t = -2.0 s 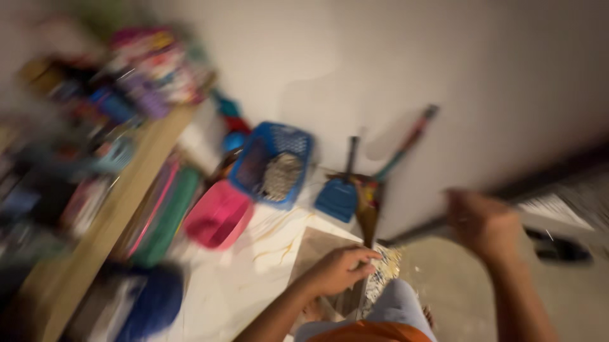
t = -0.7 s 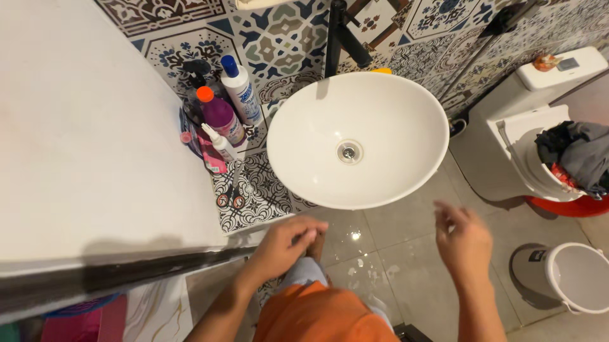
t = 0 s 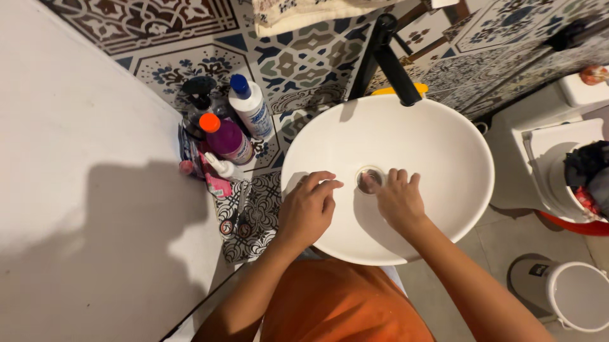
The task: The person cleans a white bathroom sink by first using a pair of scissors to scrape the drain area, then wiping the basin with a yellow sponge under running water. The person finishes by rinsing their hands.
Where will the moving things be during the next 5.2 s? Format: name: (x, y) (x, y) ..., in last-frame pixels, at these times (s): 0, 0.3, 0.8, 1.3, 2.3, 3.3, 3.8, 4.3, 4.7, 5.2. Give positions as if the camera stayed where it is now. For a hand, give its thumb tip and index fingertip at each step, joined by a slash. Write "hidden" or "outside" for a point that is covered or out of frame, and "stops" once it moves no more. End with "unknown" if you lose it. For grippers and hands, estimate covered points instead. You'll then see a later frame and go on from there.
scissors with black and red handles: (238, 214) (238, 214) (238, 214) (257, 208) (389, 180) (381, 174) stops
left hand: (331, 196)/(340, 186) (338, 194)/(344, 183) (325, 195)/(332, 182) (261, 209)/(252, 208) (327, 178)/(326, 172) (331, 183)/(328, 177) stops
right hand: (389, 197)/(371, 176) (402, 187)/(377, 171) (403, 189)/(377, 177) (394, 187)/(381, 172) (388, 188)/(388, 180) (382, 179)/(380, 174) stops

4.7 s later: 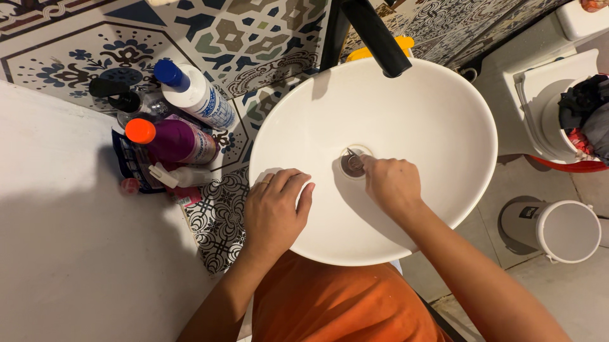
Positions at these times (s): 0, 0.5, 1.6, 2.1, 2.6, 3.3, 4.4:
scissors with black and red handles: (364, 161) (363, 162) (367, 167) (376, 146) (382, 141) (384, 138) (387, 138)
left hand: (311, 186)/(306, 178) (312, 186)/(306, 178) (313, 187)/(306, 179) (331, 160)/(333, 153) (331, 128)/(335, 127) (333, 132)/(335, 132) (338, 136)/(339, 135)
right hand: (371, 168)/(364, 158) (369, 167)/(362, 158) (370, 171)/(363, 163) (364, 150)/(368, 151) stops

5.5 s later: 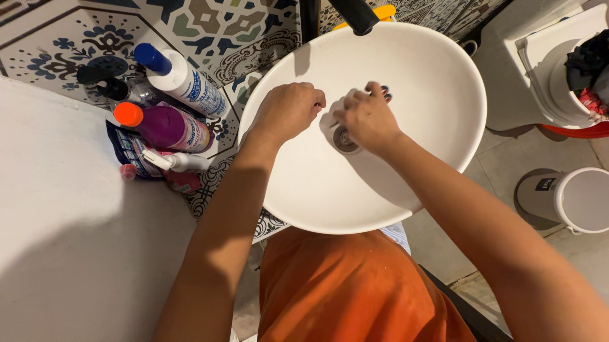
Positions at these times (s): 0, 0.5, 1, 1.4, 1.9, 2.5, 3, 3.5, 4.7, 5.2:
scissors with black and red handles: (364, 109) (367, 107) (366, 108) (367, 107) (363, 109) (391, 108) (394, 115) (391, 110) (379, 94) (352, 90)
right hand: (353, 127)/(345, 124) (355, 123)/(348, 123) (351, 127)/(346, 122) (350, 123)/(346, 123) (352, 125)/(346, 127) (377, 116)/(376, 121) (378, 125)/(372, 129) (379, 122)/(369, 126) (361, 115)/(358, 118) (352, 110)/(351, 113)

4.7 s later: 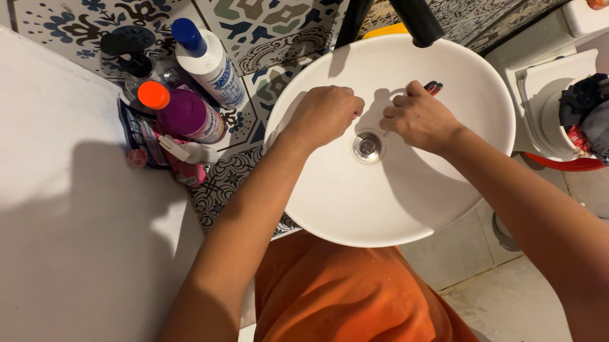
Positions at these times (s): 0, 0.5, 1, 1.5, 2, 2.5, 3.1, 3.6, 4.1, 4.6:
scissors with black and red handles: (412, 105) (385, 99) (387, 99) (412, 114) (417, 121) (412, 109) (412, 113) (425, 152) (416, 163) (422, 158)
right hand: (391, 125)/(387, 128) (382, 119)/(381, 122) (378, 122)/(375, 122) (398, 133)/(393, 135) (401, 135)/(391, 135) (391, 126)/(386, 129) (395, 129)/(387, 132) (401, 152)/(398, 155) (399, 159)/(395, 160) (397, 154)/(396, 157)

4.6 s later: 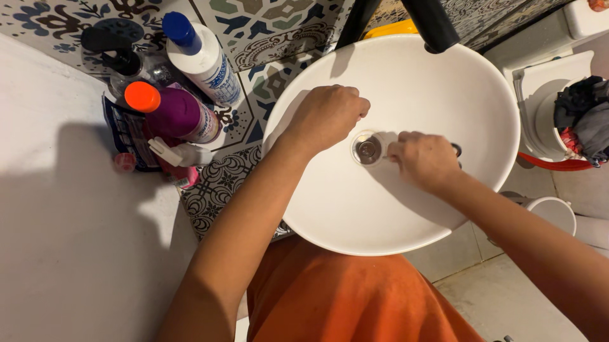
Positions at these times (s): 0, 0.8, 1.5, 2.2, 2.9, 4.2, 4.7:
scissors with black and red handles: (423, 157) (419, 156) (409, 175) (401, 175) (402, 179) (371, 150) (354, 180)
left hand: (352, 112)/(357, 115) (350, 113)/(356, 116) (350, 111)/(356, 116) (350, 113)/(355, 116) (350, 113)/(356, 115) (384, 170)/(367, 156) (353, 182)/(348, 182)
right hand: (398, 153)/(397, 156) (393, 158)/(392, 159) (389, 167)/(389, 166) (384, 168)/(385, 168) (378, 170)/(377, 169) (445, 158)/(448, 146) (439, 187)/(439, 178)

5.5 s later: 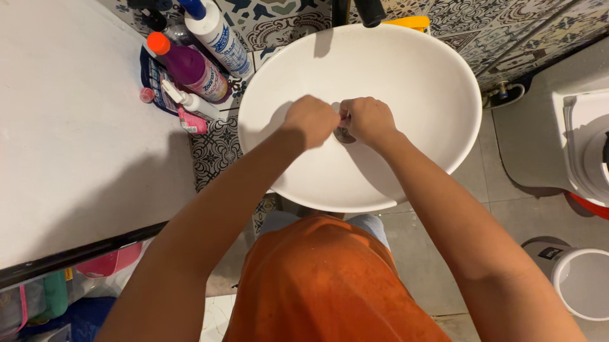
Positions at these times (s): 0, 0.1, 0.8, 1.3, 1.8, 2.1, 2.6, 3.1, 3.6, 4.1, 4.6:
scissors with black and red handles: (319, 125) (316, 119) (315, 123) (316, 132) (316, 129) (319, 133) (320, 138) (322, 140) (319, 134) (321, 133) (315, 125)
left hand: (313, 126)/(315, 127) (313, 125)/(313, 125) (318, 127)/(313, 126) (319, 129)/(309, 133) (322, 130)/(311, 137) (323, 132)/(313, 139) (324, 136)/(317, 140) (326, 138)/(318, 142) (321, 133)/(316, 141) (319, 133)/(317, 129) (317, 133)/(312, 128)
right hand: (343, 121)/(345, 117) (342, 121)/(345, 117) (342, 121)/(344, 121) (342, 122)/(343, 121) (343, 124)/(345, 123) (344, 125)/(346, 124) (346, 127)/(348, 127) (348, 131)/(351, 131) (344, 128)/(345, 126) stops

